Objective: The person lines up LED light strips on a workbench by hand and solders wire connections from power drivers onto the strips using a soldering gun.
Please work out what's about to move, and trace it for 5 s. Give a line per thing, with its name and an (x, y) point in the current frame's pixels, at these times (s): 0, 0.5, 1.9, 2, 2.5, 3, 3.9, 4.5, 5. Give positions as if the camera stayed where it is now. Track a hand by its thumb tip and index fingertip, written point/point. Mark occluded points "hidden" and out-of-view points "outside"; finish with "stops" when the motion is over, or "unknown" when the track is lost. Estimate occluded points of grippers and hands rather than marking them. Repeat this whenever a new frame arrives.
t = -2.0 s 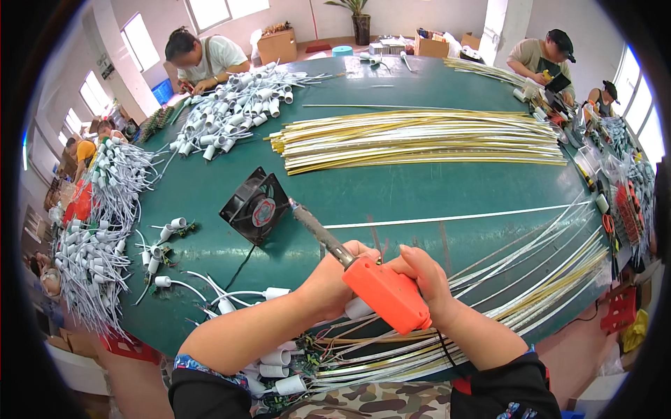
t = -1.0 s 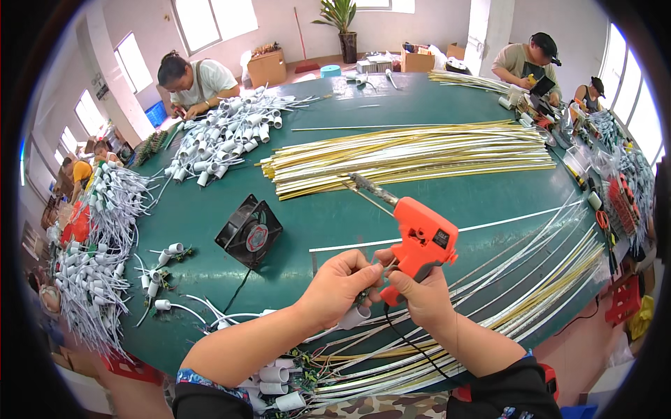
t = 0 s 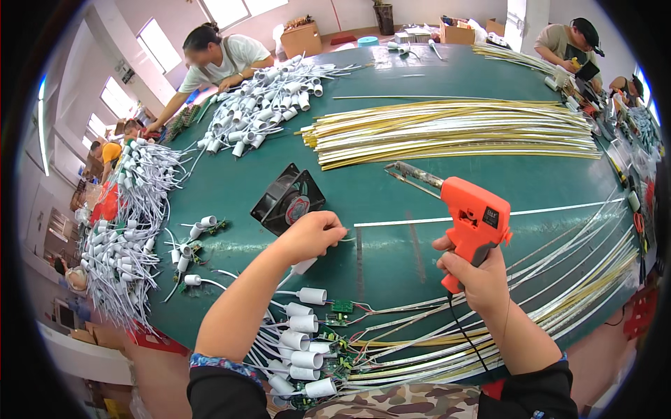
orange soldering gun: (473, 213) (438, 225) (422, 237) (418, 239) (419, 236) (427, 234) (430, 233) (429, 232) (421, 232)
left hand: (345, 233)/(339, 239) (353, 229)/(348, 233) (349, 229)/(344, 231) (350, 229)/(345, 231) (350, 230)/(346, 232) (349, 230)/(345, 231) (351, 237)/(349, 231) (347, 225)/(344, 222) (345, 229)/(351, 227)
right hand: (448, 260)/(449, 232) (428, 264)/(427, 242) (419, 272)/(420, 247) (416, 273)/(418, 246) (418, 270)/(421, 250) (422, 271)/(423, 247) (425, 270)/(425, 247) (424, 270)/(424, 247) (419, 268)/(421, 243)

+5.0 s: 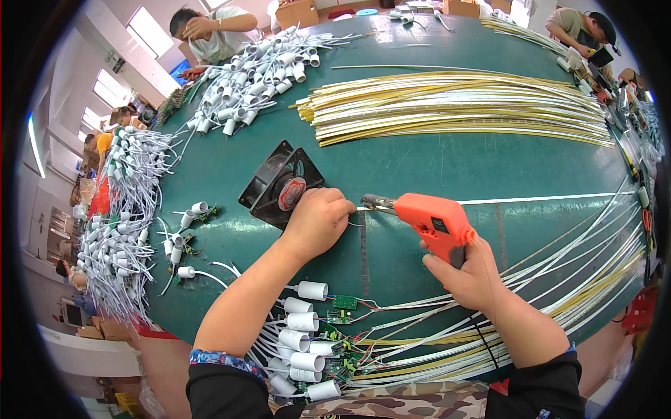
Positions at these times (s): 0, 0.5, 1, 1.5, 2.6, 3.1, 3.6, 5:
orange soldering gun: (433, 220) (427, 222) (440, 216) (441, 216) (447, 214) (446, 213) (431, 222) (519, 203)
LED light strip: (505, 199) (505, 199) (505, 199) (505, 199) (505, 199) (505, 199) (505, 199) (444, 202)
left hand: (345, 214)/(351, 211) (345, 214)/(352, 210) (345, 214)/(351, 210) (345, 214)/(351, 210) (344, 230)/(352, 221) (347, 213)/(348, 207) (345, 216)/(352, 211) (363, 210)/(361, 211)
right hand: (430, 262)/(432, 232) (424, 262)/(429, 230) (434, 260)/(435, 235) (435, 260)/(437, 232) (438, 257)/(442, 227) (437, 256)/(443, 227) (428, 262)/(435, 226) (508, 238)/(515, 197)

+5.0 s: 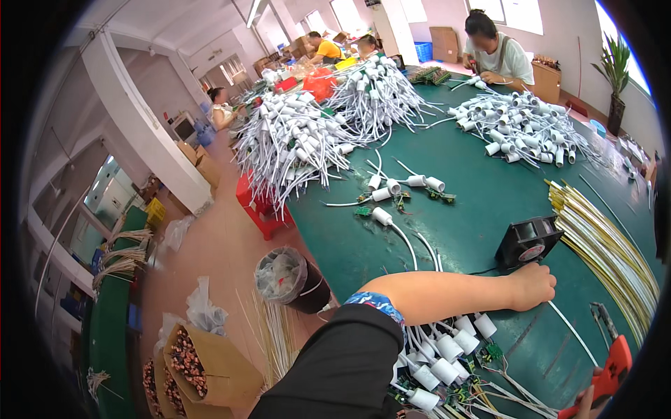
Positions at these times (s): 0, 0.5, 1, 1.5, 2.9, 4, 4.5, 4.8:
orange soldering gun: (613, 369) (598, 389) hidden (598, 393) (528, 397) hidden hidden hidden
LED light strip: (580, 338) (592, 351) (586, 398) hidden hidden hidden hidden hidden
bundle of wired LED strips: (514, 406) (514, 406) (514, 406) hidden outside outside stops
left hand: (541, 300)/(538, 299) (535, 295)/(538, 289) (498, 352)/(507, 346) outside/(472, 404) (464, 405)/(478, 392) (571, 238)/(573, 234) (574, 243)/(567, 210) (572, 249)/(564, 206)
right hand: (594, 385)/(613, 365) (569, 407)/(587, 388) unknown

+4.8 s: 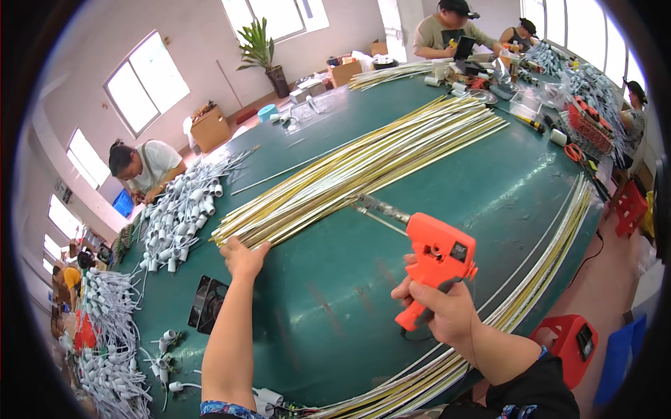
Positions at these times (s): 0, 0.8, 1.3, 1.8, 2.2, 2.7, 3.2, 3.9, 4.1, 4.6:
orange soldering gun: (439, 251) (456, 242) (473, 235) (512, 224) (547, 214) (542, 213) (545, 213) (534, 216) (534, 216) (526, 214)
LED light strip: hidden (379, 200) (370, 205) (357, 213) (376, 197) (382, 215) (401, 290) (400, 280) (409, 278) (400, 304)
left hand: (266, 247)/(230, 238) (266, 273)/(262, 264) (268, 255)/(271, 253) (254, 282)/(257, 281) (244, 292)/(245, 291) (257, 318)/(256, 310) (285, 342)/(285, 345) (291, 342)/(293, 348) (306, 347)/(307, 353) (288, 355)/(291, 356)
right hand: (411, 290)/(407, 262) (431, 275)/(427, 249) (446, 267)/(441, 240) (482, 247)/(473, 217) (523, 237)/(514, 206) (517, 232)/(510, 203) (526, 229)/(513, 199) (521, 231)/(505, 201) (519, 232)/(504, 201) (516, 230)/(498, 202)

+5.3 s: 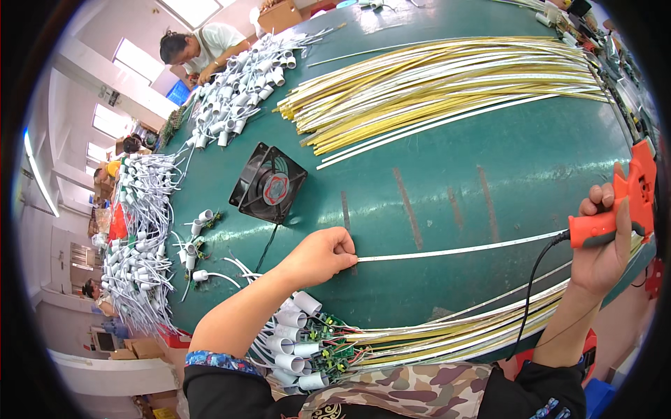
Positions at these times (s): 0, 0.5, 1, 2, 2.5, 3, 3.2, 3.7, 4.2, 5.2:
LED light strip: (458, 117) (465, 119) (469, 116) (472, 146) (490, 231) (491, 240) stops
LED light strip: hidden hidden hidden hidden hidden hidden hidden hidden (497, 85) (496, 184)
left hand: (356, 259)/(351, 259) (325, 181)/(319, 176) (325, 188)/(323, 185) (317, 221)/(320, 216) (351, 248)/(355, 247) (352, 246)/(345, 240) (341, 184)/(333, 179) (359, 135)/(355, 130) (379, 115)/(378, 114) (350, 221)/(344, 218)

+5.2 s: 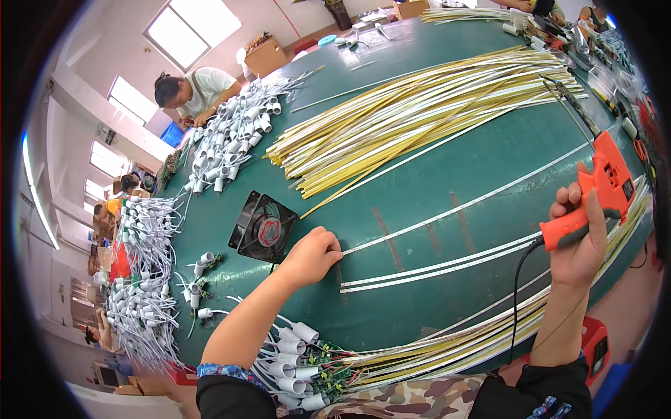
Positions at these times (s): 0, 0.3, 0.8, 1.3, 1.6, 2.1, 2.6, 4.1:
LED light strip: (467, 205) (463, 205) (463, 211) (465, 209) (459, 199) (466, 248) stops
LED light strip: (438, 145) (438, 145) (438, 145) (438, 145) (438, 145) (438, 145) (438, 145) (460, 151)
left hand: (339, 255)/(334, 253) (336, 255)/(335, 252) (330, 264)/(331, 259) (329, 260)/(330, 255) (327, 250)/(328, 250) (347, 277)/(341, 273) (311, 214)/(309, 209) (318, 222)/(319, 216)

